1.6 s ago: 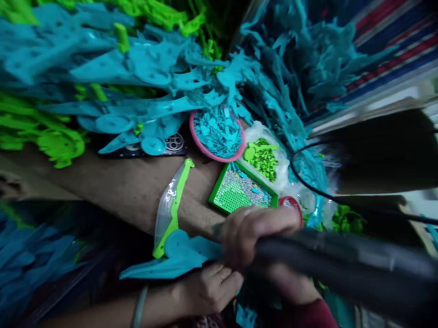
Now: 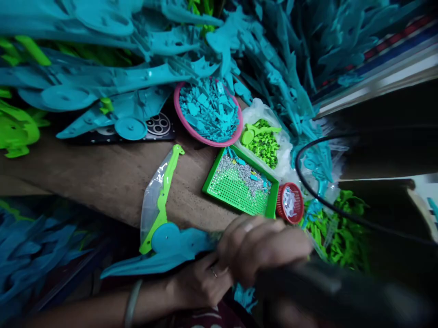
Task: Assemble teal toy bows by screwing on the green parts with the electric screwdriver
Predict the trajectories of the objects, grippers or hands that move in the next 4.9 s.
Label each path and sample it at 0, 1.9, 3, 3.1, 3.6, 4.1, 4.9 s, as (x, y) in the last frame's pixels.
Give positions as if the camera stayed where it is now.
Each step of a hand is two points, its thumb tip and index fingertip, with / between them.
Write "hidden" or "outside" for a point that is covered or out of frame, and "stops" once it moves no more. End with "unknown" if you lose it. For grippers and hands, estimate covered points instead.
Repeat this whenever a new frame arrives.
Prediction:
grey electric screwdriver: (335, 293) (360, 284) (373, 296) (360, 289) (358, 190) (316, 167) outside
teal toy bow with green arms: (204, 242) (211, 244) (226, 245) (225, 245) (228, 242) (229, 241) (239, 251)
left hand: (231, 265)/(225, 235) (227, 280)/(233, 267) (227, 279)/(234, 270) (227, 280)/(234, 271) (230, 277)/(242, 264) (229, 276)/(242, 263) (225, 275)/(236, 265)
right hand: (247, 265)/(238, 251) (292, 248)/(269, 247) (300, 276)/(303, 247) (286, 269)/(297, 248) (308, 182)/(307, 173) (275, 159)/(266, 151) outside/(280, 318)

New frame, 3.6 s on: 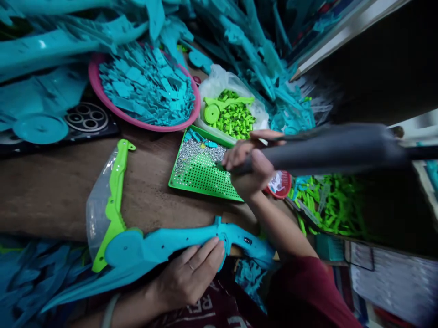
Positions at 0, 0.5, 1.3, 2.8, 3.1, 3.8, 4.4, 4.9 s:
grey electric screwdriver: (318, 152) (276, 135) outside (369, 274) (380, 256) (403, 219) (388, 189) (311, 177)
teal toy bow with green arms: (209, 235) (210, 234) (219, 241) (221, 231) (221, 231) (232, 244) stops
green perforated screw tray: (205, 168) (205, 168) (205, 168) (205, 168) (205, 168) (216, 167) (222, 170) (215, 167)
left hand: (214, 271)/(226, 255) (211, 271)/(226, 254) (208, 270)/(219, 257) (219, 262)/(228, 250) (220, 265)/(229, 251) (210, 140)/(207, 144) (220, 150)/(220, 149) (206, 144)/(203, 147)
right hand: (264, 155)/(265, 145) (228, 135)/(223, 129) outside/(251, 314) (303, 258)/(296, 245) unknown

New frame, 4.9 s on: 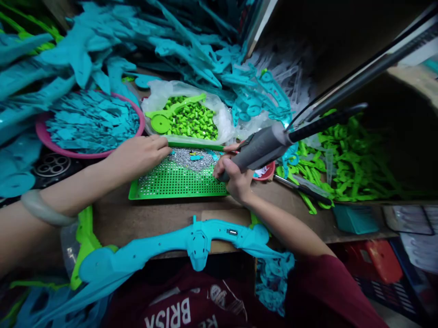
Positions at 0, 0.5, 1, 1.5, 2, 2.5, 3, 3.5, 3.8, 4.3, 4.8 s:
grey electric screwdriver: (257, 150) (257, 148) (272, 135) (259, 129) (363, 156) (305, 228) (303, 237) (254, 150) (255, 151) (247, 146) (344, 247)
teal toy bow with green arms: (198, 241) (198, 241) (189, 231) (190, 233) (184, 237) (178, 240) (182, 240) (199, 241) (199, 245) (195, 242) (195, 245)
left hand: (163, 153)/(167, 156) (159, 148)/(164, 145) (235, 237)/(234, 233) (233, 241)/(238, 234) (229, 241)/(230, 234) (223, 236)/(222, 231) (224, 235)/(226, 234) (232, 250)/(240, 228) (247, 263)/(253, 242) (246, 260)/(255, 245) (241, 261)/(250, 253)
right hand: (224, 159)/(227, 151) (224, 157)/(225, 152) (239, 150)/(235, 145) (229, 146)/(231, 140) (281, 168)/(277, 158) (247, 238)/(245, 212) (252, 253)/(238, 224) (213, 165)/(218, 156) (213, 163)/(216, 154) (212, 161)/(214, 153) (292, 250)/(298, 221)

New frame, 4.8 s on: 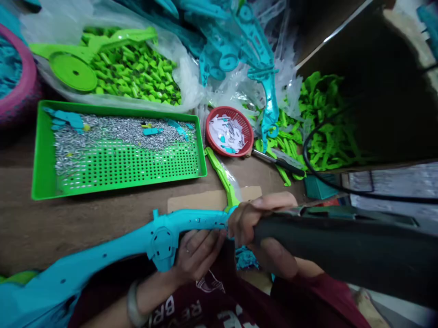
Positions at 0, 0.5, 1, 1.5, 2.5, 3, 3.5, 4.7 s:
grey electric screwdriver: (335, 244) (304, 267) (248, 98) (237, 94) (318, 87) (223, 101) (223, 103) (350, 245)
teal toy bow with green arms: (163, 239) (167, 238) (170, 240) (170, 239) (157, 240) (149, 231) (162, 237) (160, 240)
left hand: (213, 249)/(224, 238) (213, 251)/(223, 242) (218, 245)/(227, 232) (218, 249)/(229, 235) (168, 185)/(173, 156) (171, 267)/(182, 242) (226, 264)/(234, 244) (223, 243)/(235, 233)
right hand: (266, 247)/(275, 210) (242, 247)/(217, 241) (187, 116)/(198, 106) (185, 111)/(196, 101) (223, 104)/(225, 89) (172, 113)/(176, 110) (171, 115)/(180, 97) (270, 232)/(274, 212)

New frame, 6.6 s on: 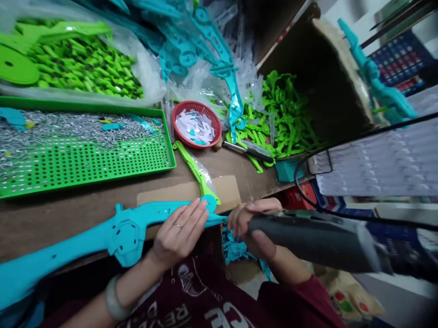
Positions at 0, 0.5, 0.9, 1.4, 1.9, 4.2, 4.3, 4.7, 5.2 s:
grey electric screwdriver: (308, 239) (261, 194) (230, 164) (52, 73) (50, 92) hidden hidden (211, 124) (211, 124)
teal toy bow with green arms: (126, 235) (128, 231) (117, 248) (116, 238) (110, 239) outside (70, 279) (124, 233) (116, 278)
left hand: (202, 223)/(209, 211) (207, 223)/(212, 212) outside outside outside unknown

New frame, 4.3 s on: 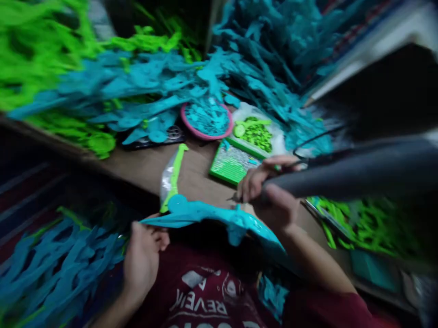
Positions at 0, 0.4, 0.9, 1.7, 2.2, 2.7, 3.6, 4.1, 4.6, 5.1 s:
grey electric screwdriver: (342, 176) (324, 185) stops
teal toy bow with green arms: (236, 222) (232, 218) (238, 240) (252, 236) (240, 225) (225, 218) (277, 236) (246, 231) (244, 231) (238, 242)
left hand: (144, 228)/(161, 228) (283, 243)/(282, 252) (286, 289)/(272, 285) (290, 295)/(271, 287) (274, 280)/(259, 262) (225, 242)/(218, 239) (234, 238)/(228, 228) (182, 210)/(186, 210) (189, 218)/(195, 222) (195, 229)/(195, 248)
right hand: (262, 189)/(262, 169) (307, 222)/(313, 214) (289, 265)/(280, 271) (301, 265)/(290, 262) (307, 267)/(293, 264) (324, 267)/(315, 275) (317, 265)/(306, 268) unknown

